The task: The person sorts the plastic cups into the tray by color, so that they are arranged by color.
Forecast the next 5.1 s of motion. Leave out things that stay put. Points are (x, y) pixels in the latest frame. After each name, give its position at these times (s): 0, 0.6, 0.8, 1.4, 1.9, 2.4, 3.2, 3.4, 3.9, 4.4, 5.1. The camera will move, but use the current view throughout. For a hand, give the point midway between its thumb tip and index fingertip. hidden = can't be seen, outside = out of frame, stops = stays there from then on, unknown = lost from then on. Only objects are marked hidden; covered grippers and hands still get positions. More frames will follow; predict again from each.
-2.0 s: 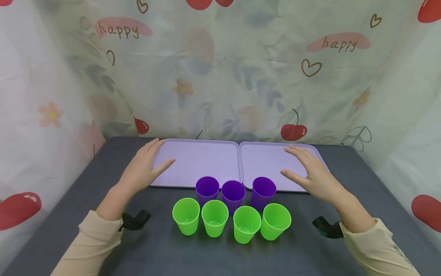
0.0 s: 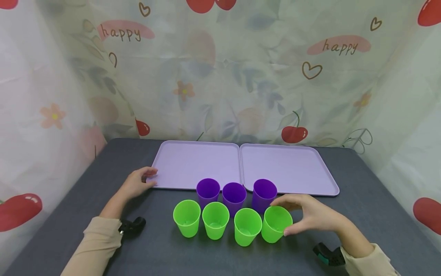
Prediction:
green plastic cup: (276, 224) (280, 214) (281, 209) (277, 186) (263, 172) (250, 165) (226, 157) (220, 157) (206, 157) (193, 158) (180, 165)
right hand: (276, 215) (280, 206) (281, 201) (277, 179) (264, 167) (250, 159) (226, 153) (220, 152) (206, 151) (193, 153) (180, 158)

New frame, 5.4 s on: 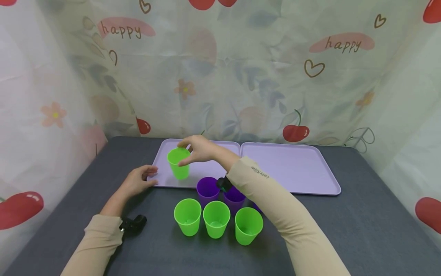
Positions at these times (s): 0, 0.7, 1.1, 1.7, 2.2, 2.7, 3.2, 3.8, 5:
green plastic cup: (179, 163) (174, 166) (172, 171) stops
right hand: (180, 155) (175, 159) (174, 163) (177, 156) (199, 151) (229, 166) (248, 190) (250, 214) (250, 215)

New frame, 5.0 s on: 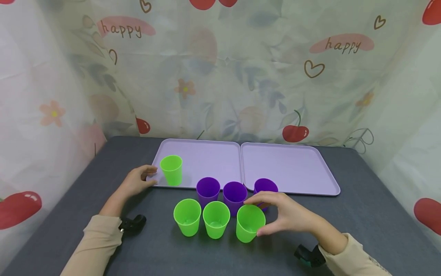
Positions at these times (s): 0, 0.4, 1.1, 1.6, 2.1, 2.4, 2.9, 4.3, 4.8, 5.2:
green plastic cup: (249, 223) (253, 216) (259, 200) (258, 188) (255, 176) (253, 172) (245, 165) (224, 158) (216, 158) (212, 158)
right hand: (250, 215) (254, 208) (262, 192) (261, 181) (257, 170) (255, 165) (247, 157) (225, 149) (216, 149) (211, 150)

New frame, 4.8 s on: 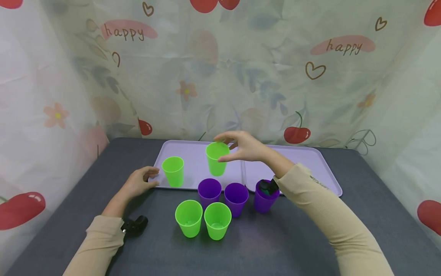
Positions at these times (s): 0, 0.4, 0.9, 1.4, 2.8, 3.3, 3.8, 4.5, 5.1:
green plastic cup: (217, 159) (213, 159) (207, 162) (200, 165) (195, 171) stops
right hand: (217, 150) (213, 151) (206, 153) (199, 157) (194, 161) (203, 150) (219, 174) (226, 202) (223, 212)

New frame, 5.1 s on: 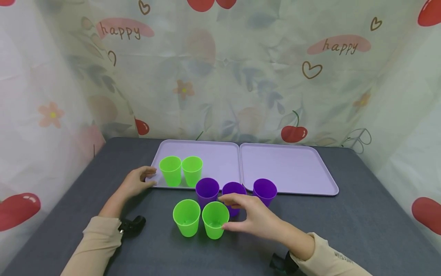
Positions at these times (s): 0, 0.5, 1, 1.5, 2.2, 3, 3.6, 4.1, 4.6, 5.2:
green plastic cup: (215, 220) (215, 220) (216, 219) (220, 215) (233, 202) (243, 181) (245, 166) (242, 159) (237, 156) (228, 156)
right hand: (221, 211) (217, 212) (217, 212) (222, 208) (235, 193) (248, 171) (250, 158) (246, 152) (240, 149) (231, 148)

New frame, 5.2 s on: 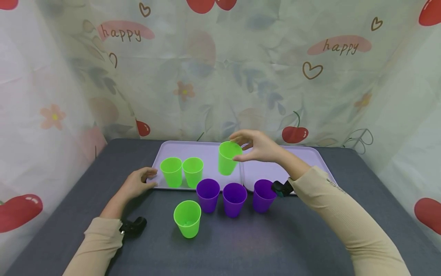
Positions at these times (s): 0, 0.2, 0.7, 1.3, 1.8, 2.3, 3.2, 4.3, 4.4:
green plastic cup: (229, 157) (226, 158) (223, 160) (220, 165) (217, 170) (216, 172) stops
right hand: (231, 149) (229, 150) (224, 152) (220, 157) (218, 161) (215, 164) (215, 163) (218, 184) (217, 190)

